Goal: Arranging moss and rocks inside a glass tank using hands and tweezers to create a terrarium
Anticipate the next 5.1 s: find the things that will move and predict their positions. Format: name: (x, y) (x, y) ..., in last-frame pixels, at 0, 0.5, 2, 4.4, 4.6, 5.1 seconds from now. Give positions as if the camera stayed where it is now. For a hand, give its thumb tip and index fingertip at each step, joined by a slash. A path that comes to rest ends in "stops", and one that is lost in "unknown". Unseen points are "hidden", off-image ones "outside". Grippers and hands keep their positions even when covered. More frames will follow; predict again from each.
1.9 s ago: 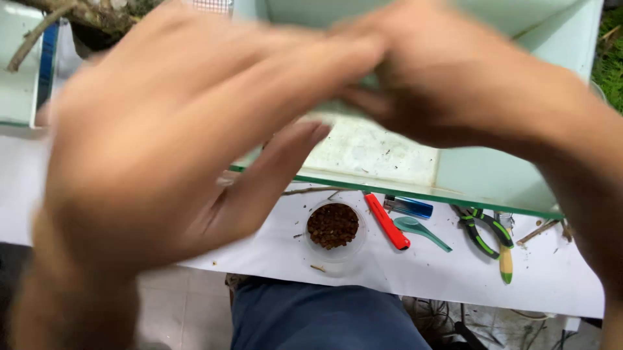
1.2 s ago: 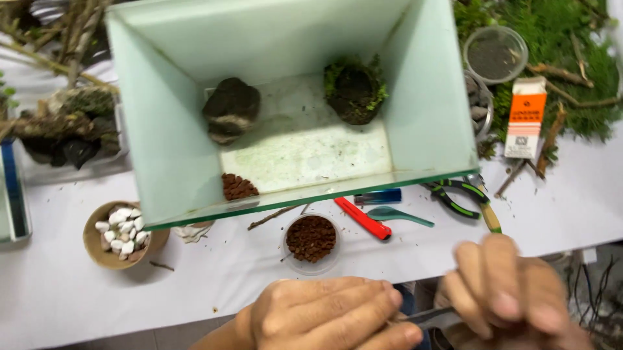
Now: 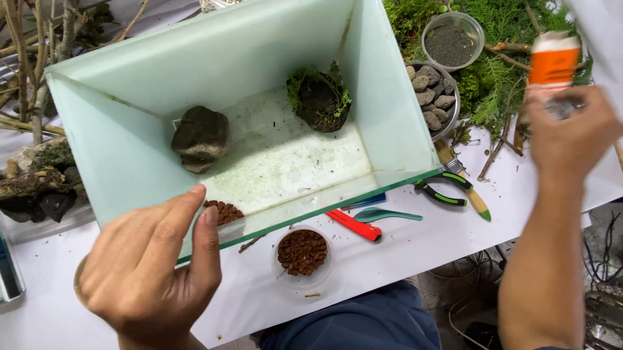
metal tweezers: (559, 107) (555, 81) (513, 97) hidden hidden (197, 108)
small moss tuft with dark base: hidden hidden hidden hidden (165, 144) (182, 107)
left hand: (202, 199)/(203, 193) (203, 192)/(199, 177) (207, 194)/(205, 175) (81, 180)/(56, 139) (69, 179)/(69, 145) (77, 174)/(88, 152)
right hand: (531, 97)/(561, 93) (553, 85)/(555, 84) (512, 105)/(505, 107) unknown

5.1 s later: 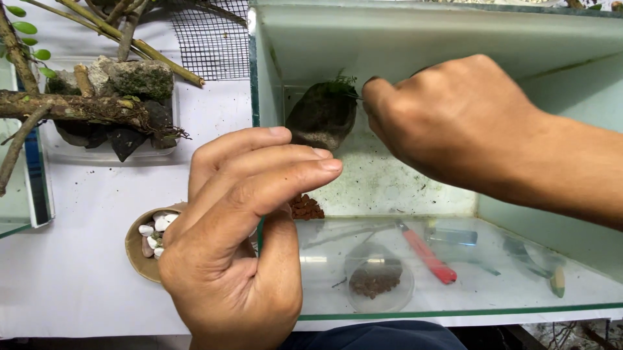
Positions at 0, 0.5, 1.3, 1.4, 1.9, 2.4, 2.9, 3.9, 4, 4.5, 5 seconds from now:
metal tweezers: (359, 97) (365, 115) (357, 105) (357, 103) (360, 109) hidden hidden (358, 94) (363, 96) (369, 98) (373, 96)
left hand: (279, 184)/(330, 174) (275, 192)/(332, 176) (280, 193)/(334, 172) (281, 194)/(335, 173) (282, 188)/(334, 168) (284, 183)/(336, 165) (289, 174)/(338, 164) (293, 173)/(345, 164) (294, 173)/(345, 164) (299, 180)/(347, 164) (307, 180)/(343, 165)
right hand: (380, 112)/(403, 110) (372, 129)/(395, 117) (387, 110)/(404, 115) (386, 109)/(403, 113) (370, 114)/(397, 114) (393, 108)/(395, 108) (395, 114)/(390, 108) (390, 101)/(412, 107) (388, 99)/(421, 107) (415, 107)/(422, 111) (417, 106)/(429, 115)

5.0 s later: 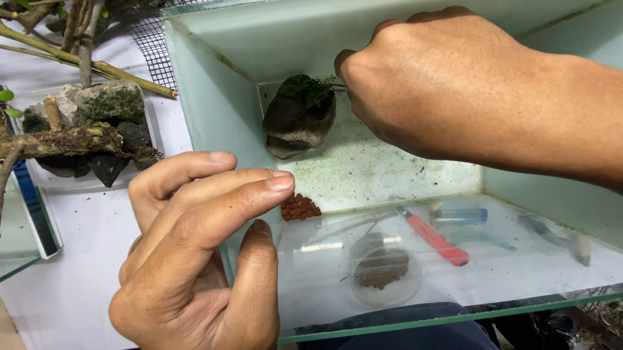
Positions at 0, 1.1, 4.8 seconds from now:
right hand: (389, 91)/(404, 99) (396, 98)/(398, 106) (369, 102)/(383, 104)

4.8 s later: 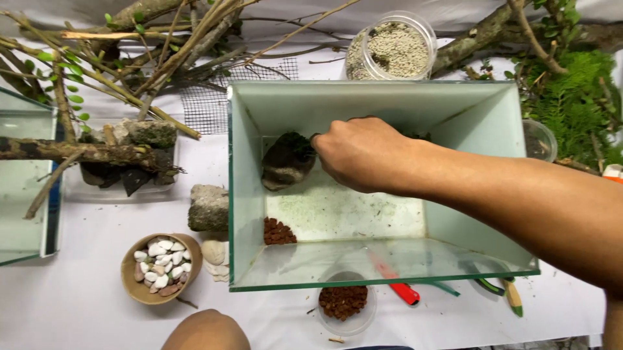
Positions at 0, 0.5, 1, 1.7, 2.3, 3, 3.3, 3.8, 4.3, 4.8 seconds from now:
metal tweezers: hidden hidden hidden (315, 163) (332, 155) (329, 158) hidden hidden hidden hidden
small moss tuft with dark base: (301, 147) (303, 143) (300, 151) (307, 152) (311, 156) (317, 155) (316, 154) (314, 152) (322, 156) (330, 161)
right hand: (332, 154)/(341, 157) (332, 150)/(344, 155) (338, 156)/(346, 162) (343, 161)/(347, 169) (346, 161)/(369, 164) (350, 154)/(361, 165) (346, 156)/(357, 164) (342, 151)/(354, 162) (358, 148)/(366, 160) (557, 147)/(561, 147)

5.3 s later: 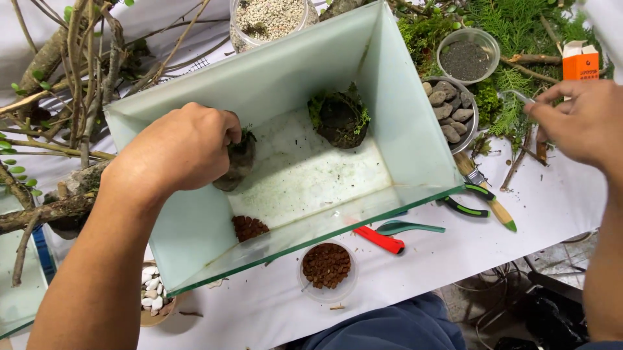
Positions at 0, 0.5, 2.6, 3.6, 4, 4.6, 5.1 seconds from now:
metal tweezers: (524, 98) (508, 98) (457, 115) hidden hidden hidden hidden
large bright green moss clump: hidden hidden (398, 133) (222, 176) (224, 180) hidden hidden
left hand: (203, 151)/(228, 150) (204, 148)/(233, 139) (202, 105)/(232, 100) (208, 99)/(204, 127) (197, 122)/(204, 136) (200, 157)/(216, 157) (207, 156)/(219, 155)
right hand: (528, 103)/(531, 109) (511, 104)/(519, 109) (476, 124)/(470, 117) (249, 143)/(262, 148) (256, 143)/(265, 146) (276, 140)/(272, 157) (279, 138)/(265, 149)

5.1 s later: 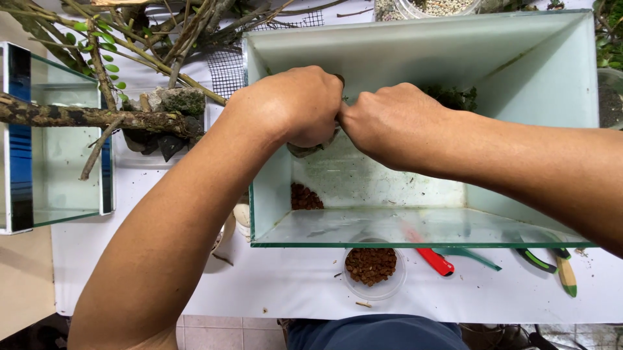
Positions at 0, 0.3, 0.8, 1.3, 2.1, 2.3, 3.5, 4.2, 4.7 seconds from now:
metal tweezers: hidden (342, 123) (349, 123) (342, 118) (342, 121) (342, 124) (343, 124) (353, 125) (362, 127)
left hand: (314, 116)/(319, 118) (313, 116)/(313, 126) (312, 108)/(314, 120) (314, 110)/(313, 121) (315, 119)/(324, 116) (310, 123)/(318, 125) (308, 121)/(313, 130) (310, 118)/(316, 126) (314, 118)/(313, 123)
right hand: (386, 121)/(363, 127) (391, 120)/(374, 123) (384, 116)/(382, 121) (375, 113)/(382, 126) (388, 119)/(381, 128) (393, 121)/(382, 130) (388, 120)/(383, 129) (382, 129)/(377, 142) (401, 127)/(411, 121)

